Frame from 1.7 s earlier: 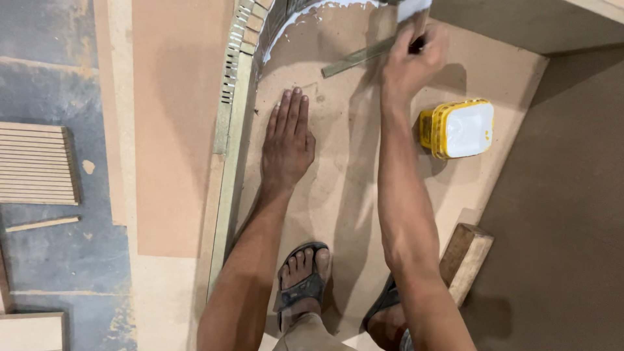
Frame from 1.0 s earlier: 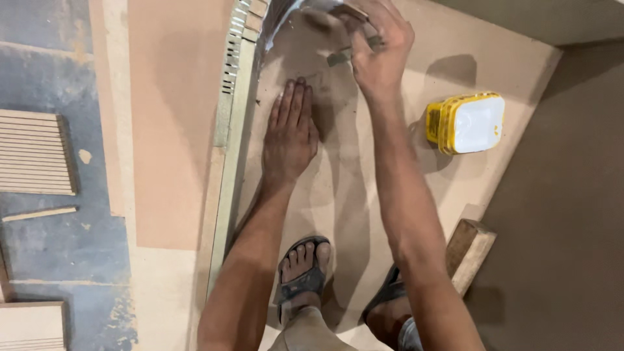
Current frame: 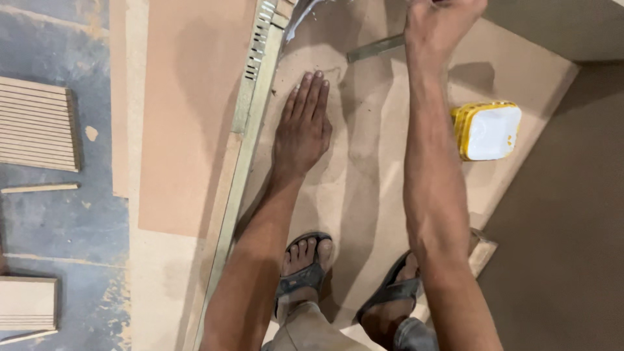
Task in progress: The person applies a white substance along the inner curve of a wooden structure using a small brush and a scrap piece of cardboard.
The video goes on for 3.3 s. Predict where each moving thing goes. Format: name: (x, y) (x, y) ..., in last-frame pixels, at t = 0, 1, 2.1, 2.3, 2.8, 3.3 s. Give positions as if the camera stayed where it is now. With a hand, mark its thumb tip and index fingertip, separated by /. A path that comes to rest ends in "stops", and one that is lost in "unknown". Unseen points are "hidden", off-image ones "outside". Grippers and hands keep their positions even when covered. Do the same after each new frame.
brown cardboard scraper with white-coated tip: (354, 2) (313, 10) (341, 37) (447, 5) outside (425, 0)
left hand: (322, 116)/(322, 80) (328, 120)/(322, 88) (319, 134)/(320, 93) (320, 122)/(320, 87) (328, 116)/(324, 79) (321, 113)/(320, 77)
right hand: outside/(434, 8) (318, 26)/(322, 5) (349, 57)/(348, 51) (427, 20)/(427, 22) outside (413, 27)/(418, 19)

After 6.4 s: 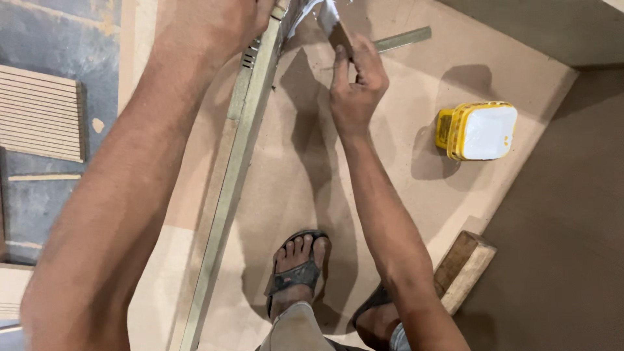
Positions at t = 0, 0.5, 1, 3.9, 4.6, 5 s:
brown cardboard scraper with white-coated tip: (336, 29) (318, 34) (323, 26) (297, 30) outside (313, 10)
right hand: (342, 52)/(344, 39) (320, 53)/(324, 31) (324, 52)/(326, 38) (309, 51)/(309, 30) (302, 44)/(302, 21) (314, 38)/(310, 18)

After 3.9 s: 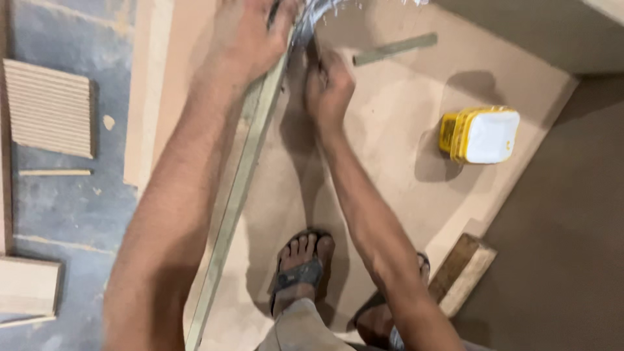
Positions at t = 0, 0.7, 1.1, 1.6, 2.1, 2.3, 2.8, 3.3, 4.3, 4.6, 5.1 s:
brown cardboard scraper with white-coated tip: (311, 41) (325, 15) (328, 25) (309, 26) (305, 48) (348, 35) (423, 4) outside outside (321, 11) (416, 13)
right hand: (322, 61)/(323, 41) (316, 54)/(317, 35) (327, 49)/(325, 32) (307, 68)/(312, 40) (320, 72)/(318, 54) (348, 65)/(348, 47) (418, 21)/(424, 13) (343, 13)/outside (343, 16)/outside (324, 43)/(328, 19) (409, 31)/(404, 37)

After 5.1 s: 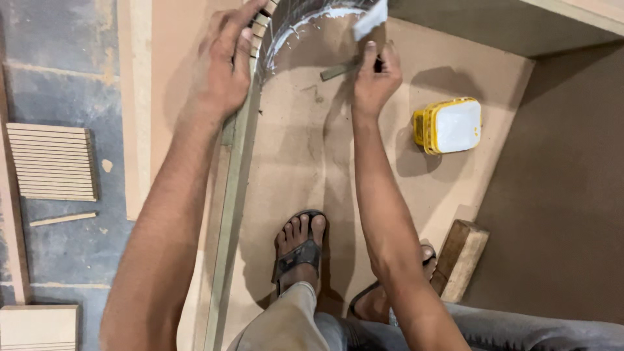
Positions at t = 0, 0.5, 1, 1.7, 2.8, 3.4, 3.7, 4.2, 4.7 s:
brown cardboard scraper with white-coated tip: (372, 29) (340, 17) (358, 28) (308, 48) (302, 27) (316, 47) (331, 26) (300, 34) (271, 48)
left hand: (243, 32)/(257, 2) (251, 40)/(266, 6) (246, 34)/(259, 5) (248, 34)/(259, 4) (253, 33)/(261, 9) (249, 31)/(253, 14) (251, 29)/(254, 16) (248, 32)/outside (248, 31)/(258, 3)
right hand: (369, 46)/(366, 50) (324, 42)/(331, 21) (352, 53)/(352, 46) (318, 64)/(314, 53) (304, 51)/(304, 31) (325, 62)/(326, 62) (326, 41)/(327, 28) (310, 58)/(309, 46) (283, 77)/(286, 57)

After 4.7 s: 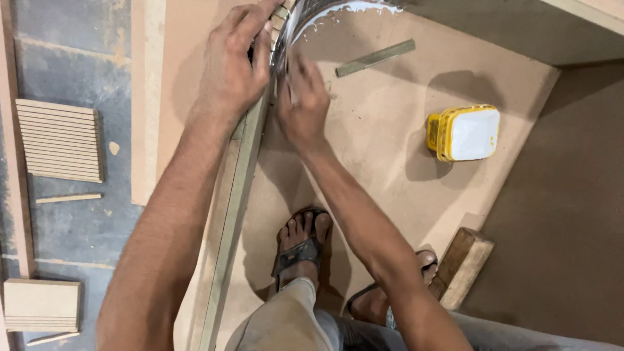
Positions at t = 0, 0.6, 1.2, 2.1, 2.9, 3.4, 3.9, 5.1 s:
brown cardboard scraper with white-coated tip: (289, 47) (329, 38) (296, 70) (312, 56) (323, 20) (338, 16) (328, 25) (316, 42)
left hand: (266, 30)/(279, 1) (267, 30)/(273, 16) (263, 32)/(275, 6) (258, 29)/(271, 5) (261, 28)/(272, 4) (263, 32)/outside (267, 34)/(282, 3) (263, 31)/(277, 7)
right hand: (298, 77)/(303, 58) (324, 68)/(321, 54) (313, 84)/(312, 68) (324, 69)/(325, 66) (321, 40)/(325, 27) (339, 43)/(343, 22) (315, 74)/(318, 66) (320, 68)/(318, 54)

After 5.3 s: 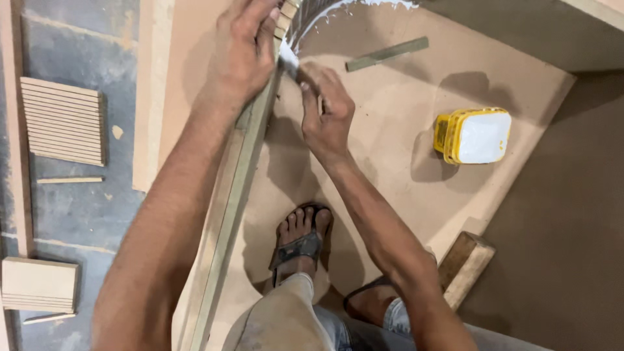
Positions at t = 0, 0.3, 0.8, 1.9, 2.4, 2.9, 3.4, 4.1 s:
brown cardboard scraper with white-coated tip: (296, 68) (325, 30) (321, 29) outside (361, 16) (369, 7) (336, 2) (355, 17)
left hand: (270, 17)/outside (270, 17)/(277, 3) (270, 20)/(279, 3) (266, 11)/outside (266, 15)/outside (265, 14)/outside (263, 10)/outside outside
right hand: (308, 82)/(304, 69) (330, 50)/(326, 33) (325, 50)/(322, 35) (323, 10)/outside (357, 40)/(357, 27) (354, 17)/outside (333, 18)/outside (359, 27)/(361, 16)

